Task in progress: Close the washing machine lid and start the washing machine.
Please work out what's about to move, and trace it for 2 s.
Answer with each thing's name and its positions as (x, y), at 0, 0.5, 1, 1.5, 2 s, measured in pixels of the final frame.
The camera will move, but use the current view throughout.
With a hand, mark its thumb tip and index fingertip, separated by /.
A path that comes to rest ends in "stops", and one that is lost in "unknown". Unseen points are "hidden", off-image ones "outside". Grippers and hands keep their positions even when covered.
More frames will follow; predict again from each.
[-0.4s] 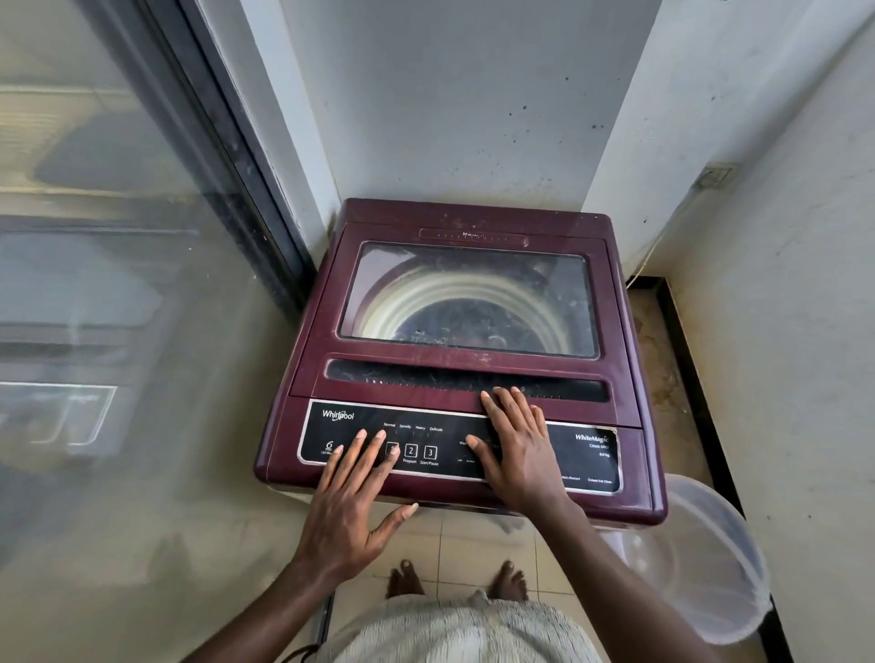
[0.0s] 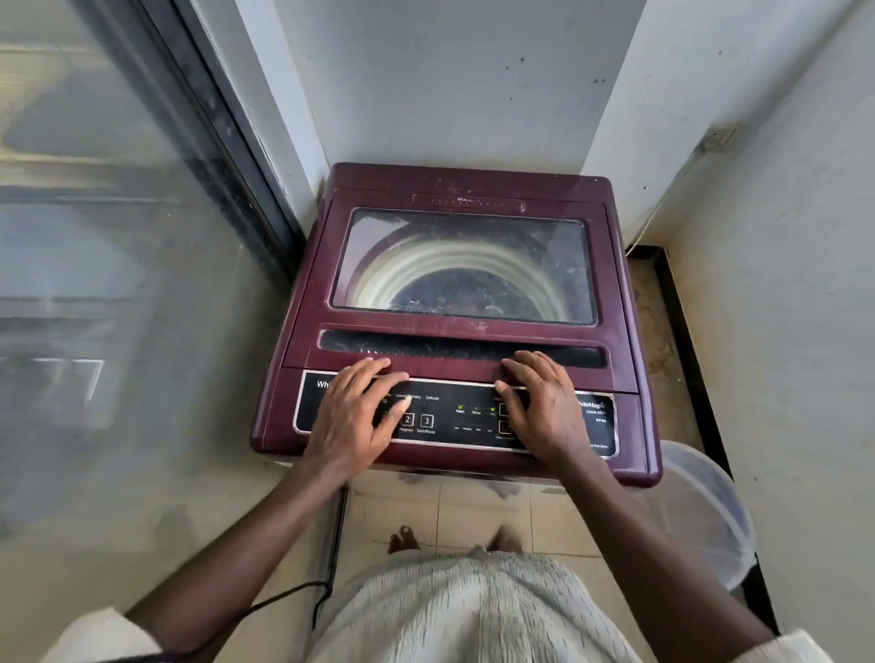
left hand: (403, 398)/(401, 376) (381, 362)/(386, 353) (380, 362)/(386, 353) (398, 360)/(396, 351) (411, 342)/(403, 337)
right hand: (503, 383)/(509, 363) (537, 380)/(536, 365) (539, 379)/(538, 364) (525, 378)/(525, 350) (514, 356)/(525, 329)

